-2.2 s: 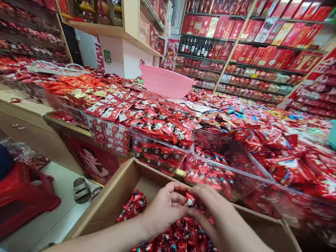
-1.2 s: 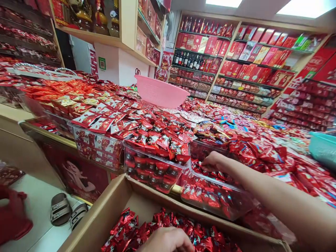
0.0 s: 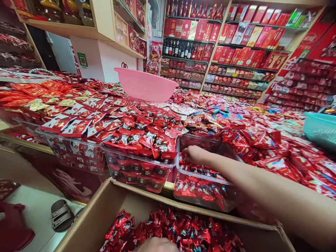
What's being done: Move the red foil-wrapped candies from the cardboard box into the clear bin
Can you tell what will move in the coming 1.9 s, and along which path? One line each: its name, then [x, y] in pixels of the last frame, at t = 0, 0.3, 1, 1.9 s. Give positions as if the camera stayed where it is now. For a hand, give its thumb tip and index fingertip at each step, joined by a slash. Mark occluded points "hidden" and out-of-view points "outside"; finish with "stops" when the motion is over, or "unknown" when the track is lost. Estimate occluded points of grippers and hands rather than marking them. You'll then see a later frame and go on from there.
red foil-wrapped candy: hidden hidden outside [221, 160]
right hand: [185, 158]/[181, 155] [187, 155]/[185, 154] outside [226, 173]/[224, 159]

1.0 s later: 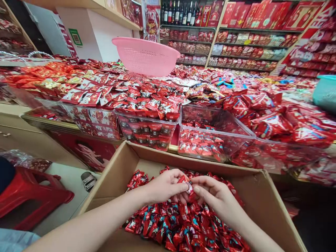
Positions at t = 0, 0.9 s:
red foil-wrapped candy: [186, 187] [213, 109]
left hand: [190, 184]/[189, 185] [182, 170]/[181, 172]
right hand: [196, 189]/[191, 183] [216, 117]/[216, 109]

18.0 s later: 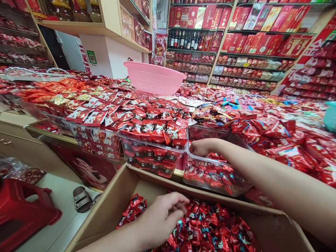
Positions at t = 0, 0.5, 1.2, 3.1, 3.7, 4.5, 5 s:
red foil-wrapped candy: hidden [173, 203] [230, 189] hidden hidden hidden hidden
red foil-wrapped candy: hidden hidden hidden hidden [196, 226] [198, 136] [201, 135]
left hand: [181, 212]/[190, 206] [174, 191]/[176, 182] [192, 218]/[192, 207] outside/[184, 235] [201, 235]/[192, 224] unknown
right hand: [192, 162]/[190, 164] [195, 155]/[197, 157] [229, 193]/[226, 178] [189, 246]/[193, 248] [201, 221]/[203, 228] [196, 130]/[197, 133] [193, 139]/[199, 142]

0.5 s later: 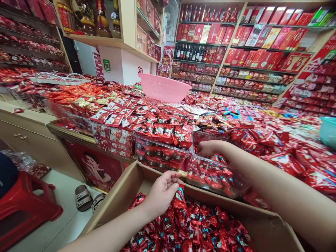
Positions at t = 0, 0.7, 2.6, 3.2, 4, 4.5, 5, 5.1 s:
red foil-wrapped candy: [180, 194] [228, 181] hidden hidden hidden hidden hidden hidden
red foil-wrapped candy: hidden hidden hidden [199, 216] [201, 140] [205, 139] [209, 137] [213, 161]
left hand: [181, 184]/[182, 177] [196, 205]/[196, 197] [183, 247]/[187, 229] [203, 223]/[195, 214] unknown
right hand: [198, 157]/[200, 159] [228, 184]/[226, 173] [191, 237]/[195, 239] [204, 211]/[205, 218] [200, 135]/[201, 137] [197, 142]/[203, 145] [211, 142]/[212, 137] [217, 163]/[218, 157]

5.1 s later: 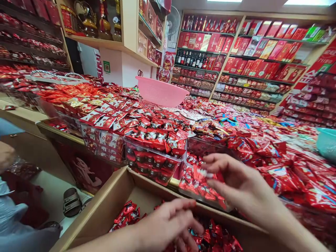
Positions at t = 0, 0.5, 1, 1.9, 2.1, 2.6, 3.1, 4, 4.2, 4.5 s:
red foil-wrapped candy: [205, 173] [199, 215] [206, 154] hidden hidden hidden hidden hidden hidden hidden
red foil-wrapped candy: hidden hidden hidden hidden hidden hidden [179, 246] [194, 236] [226, 165] hidden
left hand: [193, 214]/[199, 207] [201, 214]/[198, 197] [195, 242]/[197, 234] outside outside outside/[169, 246] [174, 234]/[175, 235] [192, 228]/[192, 231] [191, 228]/[193, 233] outside
right hand: [209, 175]/[211, 168] [205, 221]/[204, 202] [210, 155]/[210, 151] [199, 174]/[195, 174] [195, 178]/[188, 176] [199, 175]/[193, 176] outside/[177, 235] [201, 244]/[193, 234] [222, 173]/[223, 169] [190, 176]/[195, 170]

